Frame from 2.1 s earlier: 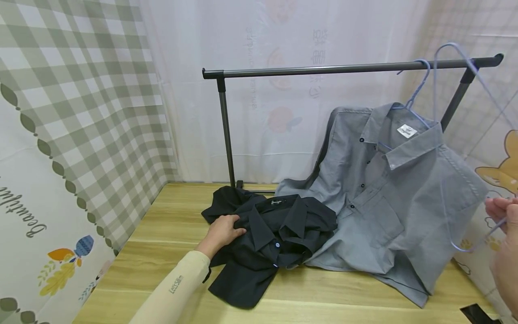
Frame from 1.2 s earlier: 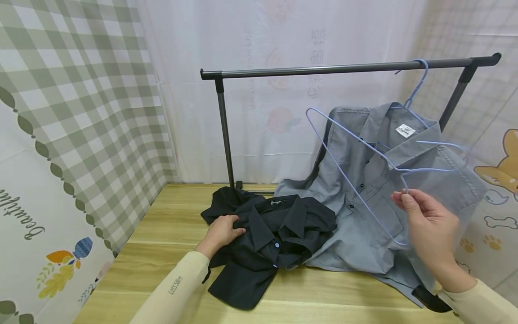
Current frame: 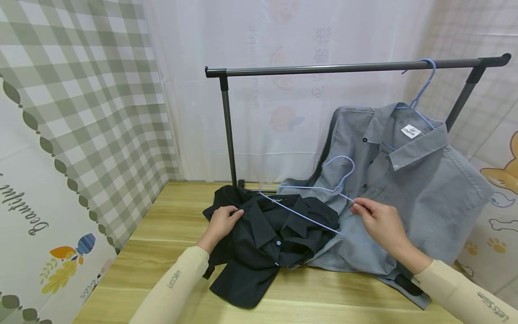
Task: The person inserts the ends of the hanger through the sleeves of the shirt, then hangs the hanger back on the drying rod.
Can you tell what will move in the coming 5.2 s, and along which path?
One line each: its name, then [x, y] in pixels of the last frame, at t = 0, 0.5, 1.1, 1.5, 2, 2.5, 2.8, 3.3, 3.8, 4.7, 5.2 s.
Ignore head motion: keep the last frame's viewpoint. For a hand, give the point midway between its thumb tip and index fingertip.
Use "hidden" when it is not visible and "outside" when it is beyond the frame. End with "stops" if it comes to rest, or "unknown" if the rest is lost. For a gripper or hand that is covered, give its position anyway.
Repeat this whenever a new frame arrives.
light blue wire hanger: [335, 193] [333, 196] [308, 192] [298, 192] [280, 194] [271, 193] [273, 191] [275, 191] [266, 195] [274, 196] [278, 205]
left hand: [246, 215] [243, 211] [249, 214] [254, 215] [263, 204] [267, 192] [243, 201] [233, 208] [257, 201] [266, 204] [261, 214]
right hand: [361, 205] [358, 207] [332, 197] [322, 197] [302, 197] [292, 199] [295, 199] [294, 197] [287, 200] [275, 204] [283, 213]

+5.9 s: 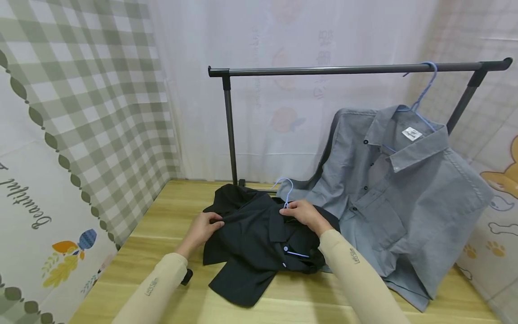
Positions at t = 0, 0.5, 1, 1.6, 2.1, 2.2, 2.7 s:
light blue wire hanger: [286, 207] [289, 205] [292, 203] [296, 202] stops
left hand: [227, 223] [220, 210] [219, 211] [208, 221] [195, 208] [190, 206] [184, 219]
right hand: [290, 216] [293, 213] [296, 211] [300, 210] stops

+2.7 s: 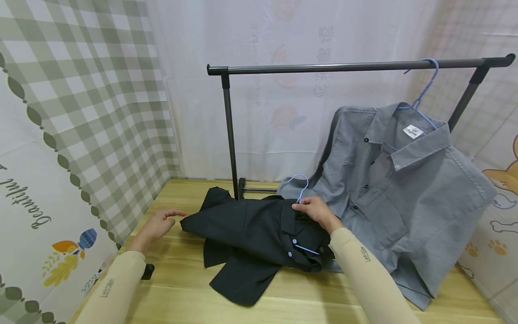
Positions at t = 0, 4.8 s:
left hand: [184, 218] [132, 226]

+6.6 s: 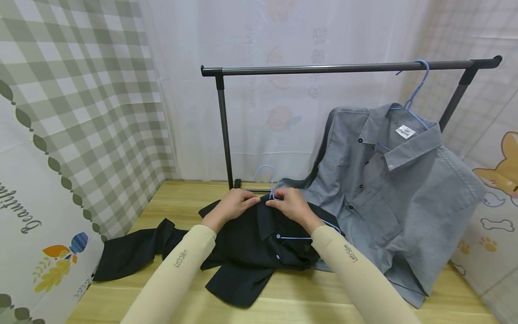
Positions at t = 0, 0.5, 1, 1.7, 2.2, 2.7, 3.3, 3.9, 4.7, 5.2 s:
light blue wire hanger: [272, 197] [271, 197] [251, 191] [241, 180] [249, 174] [232, 171] [238, 181] [252, 179] [245, 178] [253, 178]
left hand: [263, 200] [266, 203] [247, 198] [239, 188] [245, 186] [230, 185] [232, 187] [249, 187] [242, 184] [232, 193]
right hand: [276, 205] [275, 205] [291, 204] [280, 213] [280, 218] [305, 197] [311, 185] [254, 212] [291, 185] [298, 190]

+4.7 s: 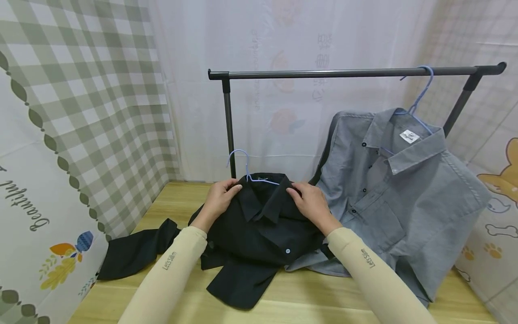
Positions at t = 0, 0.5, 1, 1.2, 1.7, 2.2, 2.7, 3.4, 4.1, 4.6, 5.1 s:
light blue wire hanger: [249, 180] [257, 180] [266, 183] [275, 178] [268, 181] [265, 184] [262, 182] [233, 175] [226, 171] [221, 174] [221, 177]
black button-up shirt: [257, 234] [257, 234] [257, 235] [258, 233] [256, 234] [257, 236] [255, 235] [250, 231] stops
left hand: [246, 185] [236, 194] [233, 200] [221, 203] [235, 189] [244, 197] [240, 192] [214, 189] [210, 188] [205, 193] [204, 195]
right hand: [295, 188] [301, 192] [291, 192] [298, 190] [292, 191] [292, 193] [293, 195] [315, 212] [326, 185] [323, 198] [339, 204]

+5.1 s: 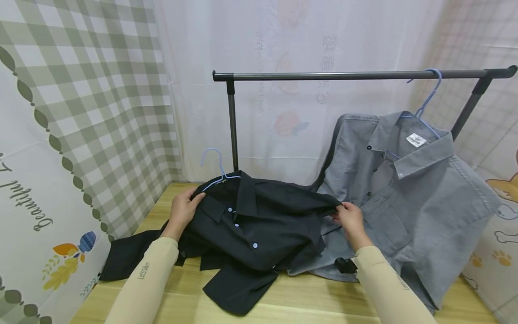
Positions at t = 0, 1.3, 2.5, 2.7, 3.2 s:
right hand: [342, 207] [376, 211] [359, 231] [379, 206] [400, 189]

